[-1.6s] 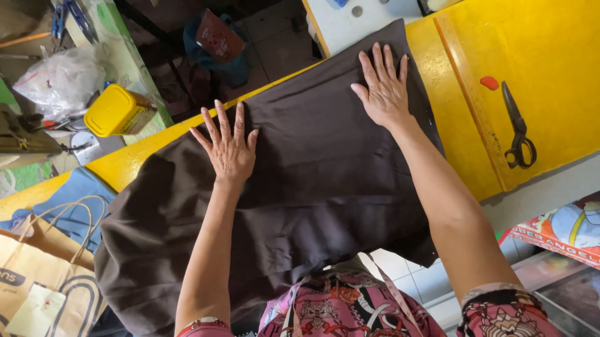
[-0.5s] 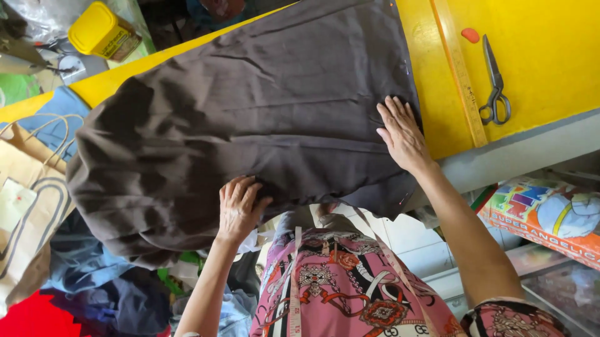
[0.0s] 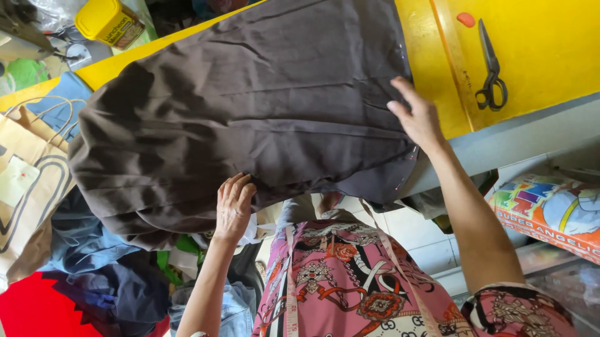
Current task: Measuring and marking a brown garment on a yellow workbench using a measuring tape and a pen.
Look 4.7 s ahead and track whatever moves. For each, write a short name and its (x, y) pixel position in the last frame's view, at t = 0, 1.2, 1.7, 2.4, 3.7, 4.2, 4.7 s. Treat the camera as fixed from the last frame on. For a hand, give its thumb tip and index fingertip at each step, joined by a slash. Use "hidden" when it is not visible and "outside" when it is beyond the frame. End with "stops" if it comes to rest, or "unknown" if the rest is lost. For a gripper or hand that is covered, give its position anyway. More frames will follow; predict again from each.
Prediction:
pink measuring tape: (405, 281) (405, 281) (405, 281) (405, 281) (402, 188) (405, 147) (369, 143)
left hand: (256, 190)/(253, 186) (232, 197)/(224, 185) (209, 203)/(185, 180) (298, 154)/(286, 125) (329, 137)/(324, 110) (265, 158)/(274, 164) (244, 102)/(245, 105)
right hand: (389, 104)/(392, 80) (418, 147)/(427, 146) (431, 139)/(439, 138) (379, 135)/(388, 110) (357, 194)/(337, 184) unknown

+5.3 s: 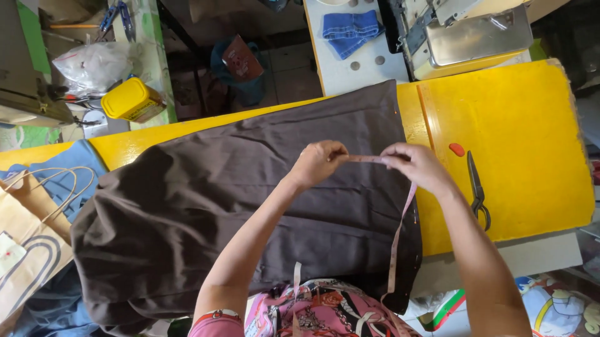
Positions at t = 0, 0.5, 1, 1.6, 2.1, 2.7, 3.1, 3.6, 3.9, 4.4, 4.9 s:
pink measuring tape: (411, 192) (418, 160) (416, 145) (424, 132) (422, 134) (422, 136) (422, 138) (425, 146) (425, 152) (424, 149) (425, 143)
left hand: (347, 158)/(347, 155) (372, 158)/(371, 146) (365, 124)/(360, 124) (357, 112)/(349, 115) (397, 164)/(398, 138) (407, 188)/(417, 156) (408, 193)/(418, 162) (409, 200)/(420, 167) (410, 198)/(421, 166) (400, 167)/(398, 135) (366, 141)/(350, 115)
right hand: (382, 160)/(379, 155) (390, 123)/(387, 122) (386, 120)/(383, 118) (403, 103)/(402, 101) (402, 99)/(400, 99) (400, 100)/(399, 99) (401, 100)/(400, 99) (406, 105)/(407, 102) (407, 107)/(407, 103) (405, 100)/(405, 96) (402, 101)/(403, 97)

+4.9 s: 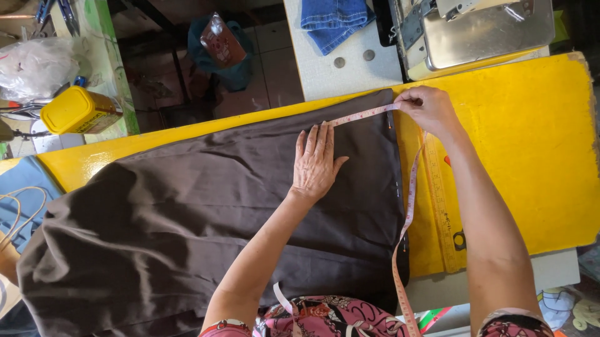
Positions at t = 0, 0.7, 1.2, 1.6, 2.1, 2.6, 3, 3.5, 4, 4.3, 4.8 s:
pink measuring tape: (419, 153) (418, 153) (417, 154) (417, 153) (416, 151) (414, 150) (405, 191) (414, 136) stops
red tailor's chalk: (447, 160) (447, 160) (447, 160) (447, 160) (450, 162) (462, 152) (350, 109) (313, 115) (310, 122) (307, 119) (330, 114)
left hand: (350, 157)/(332, 127) (341, 155)/(326, 126) (336, 156)/(327, 126) (339, 157)/(324, 126) stops
right hand: (393, 107)/(395, 102) (396, 107)/(396, 101) (396, 107)/(396, 101) (468, 126)/(467, 117) (452, 169)/(457, 162) (462, 155)/(466, 153) (361, 110)/(362, 101) (321, 115)/(319, 109) (314, 119)/(314, 116) (312, 118)/(314, 115) (337, 114)/(335, 106)

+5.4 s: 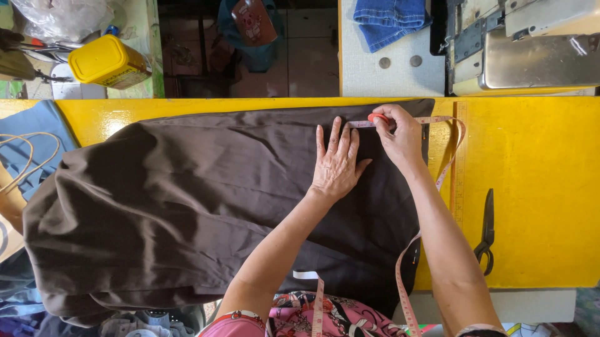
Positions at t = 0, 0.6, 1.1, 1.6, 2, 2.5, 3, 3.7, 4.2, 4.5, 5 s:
pink measuring tape: (456, 153) (456, 154) (455, 154) (457, 153) (457, 153) (458, 148) (462, 148) (461, 147) (463, 145) (459, 167) (469, 167)
red tailor's chalk: (378, 118) (377, 118) (376, 120) (368, 120) (364, 122) hidden hidden hidden hidden hidden hidden
left hand: (371, 162)/(357, 130) (371, 161)/(361, 128) (372, 161)/(361, 129) (371, 161)/(362, 128) (370, 162)/(361, 130) (372, 160)/(361, 128) (372, 160)/(359, 127) (383, 162)/(371, 130) (384, 159)/(373, 124) stops
right hand: (373, 117)/(373, 111) (373, 118)/(373, 112) (371, 118)/(371, 112) (362, 119)/(363, 114) (363, 118)/(364, 116) (380, 123)/(385, 117) (382, 125)/(387, 122) (385, 118)/(387, 116) (387, 119)/(389, 118) (422, 117)/(423, 112) (432, 118)/(435, 113)

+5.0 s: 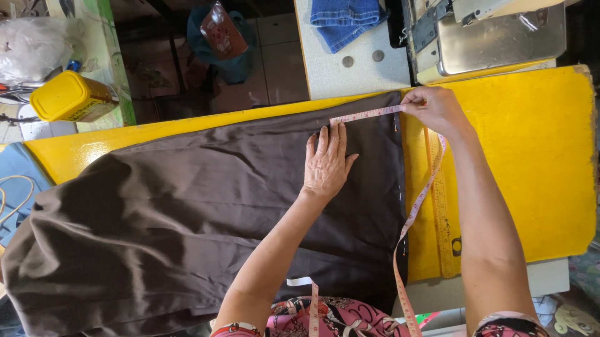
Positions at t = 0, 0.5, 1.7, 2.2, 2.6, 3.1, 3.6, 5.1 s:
pink measuring tape: (441, 154) (441, 161) (439, 196) (438, 197) (452, 174) (448, 173) (442, 173) (423, 204)
red tailor's chalk: hidden hidden hidden hidden (362, 147) (345, 148) hidden hidden
left hand: (358, 153)/(343, 124) (361, 160)/(346, 128) (361, 194)/(345, 163) (361, 188)/(344, 159) (361, 189)/(344, 159) (360, 189)/(343, 161) (359, 188)/(343, 162) (362, 192)/(346, 165)
right hand: (399, 111)/(402, 105) (402, 115)/(404, 112) (404, 145)/(405, 142) (407, 140)/(413, 134) (358, 149)/(359, 140) (338, 149)/(342, 144) (335, 150)/(339, 145) (408, 156)/(416, 150)

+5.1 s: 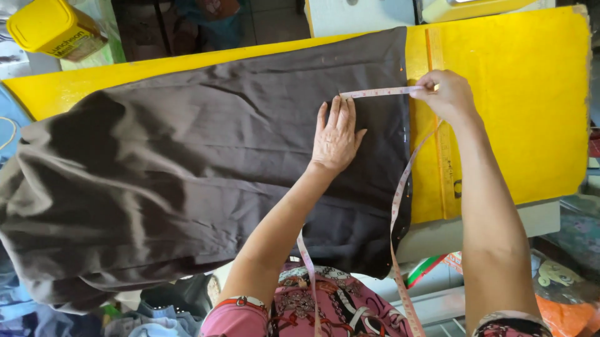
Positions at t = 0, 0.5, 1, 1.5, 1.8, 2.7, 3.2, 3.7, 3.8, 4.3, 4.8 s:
pink measuring tape: (427, 138) (437, 148) (438, 154) (440, 155) (439, 155) (423, 171) (441, 148) (440, 148) (439, 148) (437, 157) (431, 175)
red tailor's chalk: hidden hidden hidden hidden hidden (395, 111) (349, 117) (350, 108) (350, 106) hidden hidden
left hand: (366, 129)/(350, 98) (377, 170)/(361, 132) (375, 171)/(362, 144) (375, 160)/(361, 130) (376, 159)/(360, 129) (379, 160)/(361, 131) (378, 160)/(359, 135) (375, 158)/(360, 134) (375, 158)/(359, 133) (376, 160)/(360, 133) (369, 187)/(362, 163)
right hand: (411, 92)/(419, 86) (416, 122)/(414, 120) (414, 126)/(411, 126) (414, 127)/(411, 127) (413, 126)/(412, 126) (391, 115)/(392, 107) (345, 118)/(344, 116) (342, 114)/(343, 109) (355, 106)/(352, 100) (409, 126)/(415, 116) (415, 156)/(415, 154)

